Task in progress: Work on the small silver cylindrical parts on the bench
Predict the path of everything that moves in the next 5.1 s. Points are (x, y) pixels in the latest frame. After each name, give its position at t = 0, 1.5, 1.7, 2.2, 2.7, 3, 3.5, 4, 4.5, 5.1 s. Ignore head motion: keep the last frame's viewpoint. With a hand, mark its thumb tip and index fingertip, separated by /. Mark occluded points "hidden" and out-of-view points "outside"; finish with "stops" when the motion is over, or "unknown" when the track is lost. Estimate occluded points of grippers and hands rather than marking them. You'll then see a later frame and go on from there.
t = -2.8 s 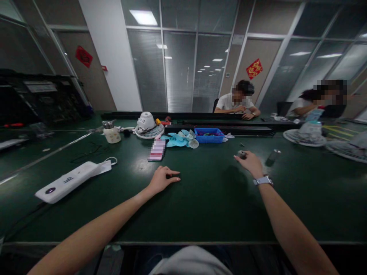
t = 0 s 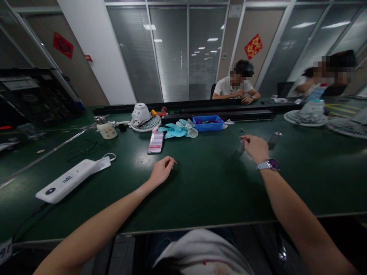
small silver cylinder: (241, 147) (186, 168) (204, 152) (236, 144) (236, 145) (236, 145) (236, 145) (236, 145) (220, 146) (189, 169)
left hand: (173, 160)/(176, 164) (180, 167)/(182, 166) (181, 167)/(182, 163) (176, 160)/(178, 160) (174, 158)/(176, 159) (174, 159)/(176, 160) (175, 159)/(177, 160) (176, 160)/(177, 161) (180, 163)/(181, 161) (187, 167)/(189, 164)
right hand: (243, 140)/(241, 138) (185, 176)/(184, 162) (201, 159)/(201, 149) (231, 146)/(238, 139) (184, 176)/(175, 171) (198, 160)/(190, 159) (240, 139)/(235, 137) (235, 141)/(236, 137) (215, 148)/(218, 139) (185, 176)/(184, 158)

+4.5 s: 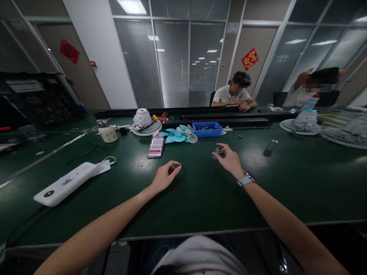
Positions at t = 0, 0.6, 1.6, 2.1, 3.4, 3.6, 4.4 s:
small silver cylinder: (219, 152) (189, 173) (213, 153) (237, 148) stops
left hand: (180, 167)/(181, 166) (187, 172)/(189, 169) (181, 172)/(181, 167) (178, 166)/(179, 164) stops
right hand: (214, 154)/(217, 145) (185, 180)/(184, 163) (208, 158)/(210, 149) (230, 152)/(236, 144) (237, 146)/(234, 143) (239, 146)/(236, 142) (232, 152)/(236, 146)

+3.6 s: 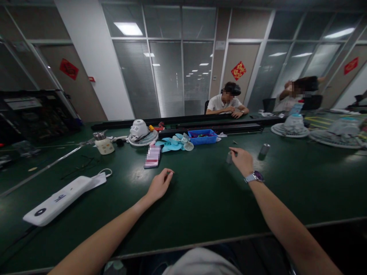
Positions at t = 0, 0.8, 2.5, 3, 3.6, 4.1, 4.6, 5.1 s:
left hand: (173, 173)/(174, 174) (174, 175)/(174, 174) (173, 174)/(175, 173) (166, 173)/(168, 178) (167, 174)/(167, 181) stops
right hand: (233, 151)/(230, 148) (228, 158)/(231, 151) unknown

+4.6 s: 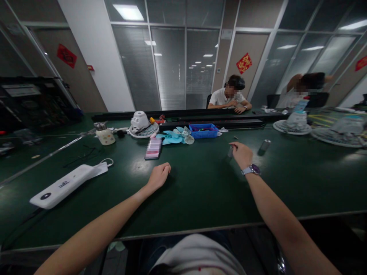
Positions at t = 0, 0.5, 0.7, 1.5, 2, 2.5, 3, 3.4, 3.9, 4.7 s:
small silver cylinder: (231, 151) (233, 149) (219, 149) (182, 172) (200, 157) (234, 150) stops
left hand: (168, 167)/(168, 173) (169, 167)/(168, 174) (169, 167)/(171, 174) (179, 166)/(180, 165) (176, 171)/(177, 168) (164, 166)/(170, 163) (163, 166)/(169, 167) (163, 167)/(168, 169) stops
right hand: (235, 146)/(230, 144) (229, 149)/(233, 144) (214, 150)/(218, 142) (180, 180)/(179, 163) (199, 159)/(202, 146) (231, 149)/(237, 143) (185, 172)/(180, 162) (182, 175)/(177, 173) (231, 144)/(227, 141) (235, 145)/(232, 143)

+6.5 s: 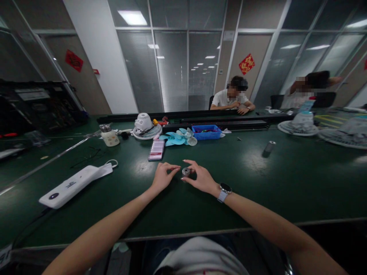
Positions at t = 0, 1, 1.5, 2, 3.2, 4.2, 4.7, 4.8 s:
small silver cylinder: (186, 173) (233, 154) (232, 154) (232, 154) (232, 154) (187, 173) stops
left hand: (179, 168)/(180, 167) (175, 167)/(177, 166) (173, 167)/(175, 165) (174, 167)/(175, 166) (174, 167)/(175, 165) (186, 172)/(189, 169) (179, 168)/(181, 167) (179, 171)/(180, 170)
right hand: (184, 180)/(184, 161) (229, 152)/(237, 143) (181, 182)/(175, 173) (221, 150)/(217, 147) (235, 148)/(233, 146) (186, 179)/(183, 163) (184, 183)/(183, 164) (184, 183)/(183, 164)

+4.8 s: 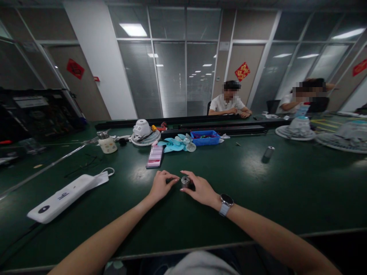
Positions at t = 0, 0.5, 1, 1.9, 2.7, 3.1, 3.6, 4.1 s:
small silver cylinder: (185, 182) (231, 156) (234, 160) (234, 160) (234, 160) (234, 160) (236, 158) (200, 168)
tiny dark metal screw: (177, 181) (177, 181) (177, 181) (193, 170) hidden hidden hidden hidden
left hand: (177, 179)/(179, 178) (174, 174)/(175, 173) (167, 174)/(171, 174) (168, 174)/(172, 176) (169, 175)/(173, 176) (169, 175)/(173, 176) (170, 175)/(173, 176) (182, 180)/(183, 173)
right hand: (182, 192)/(181, 172) (226, 158)/(231, 149) (207, 165)/(208, 154) (196, 171)/(193, 168) (234, 153)/(233, 152) (236, 154)/(235, 152) (232, 157)/(236, 153) (198, 172)/(200, 164)

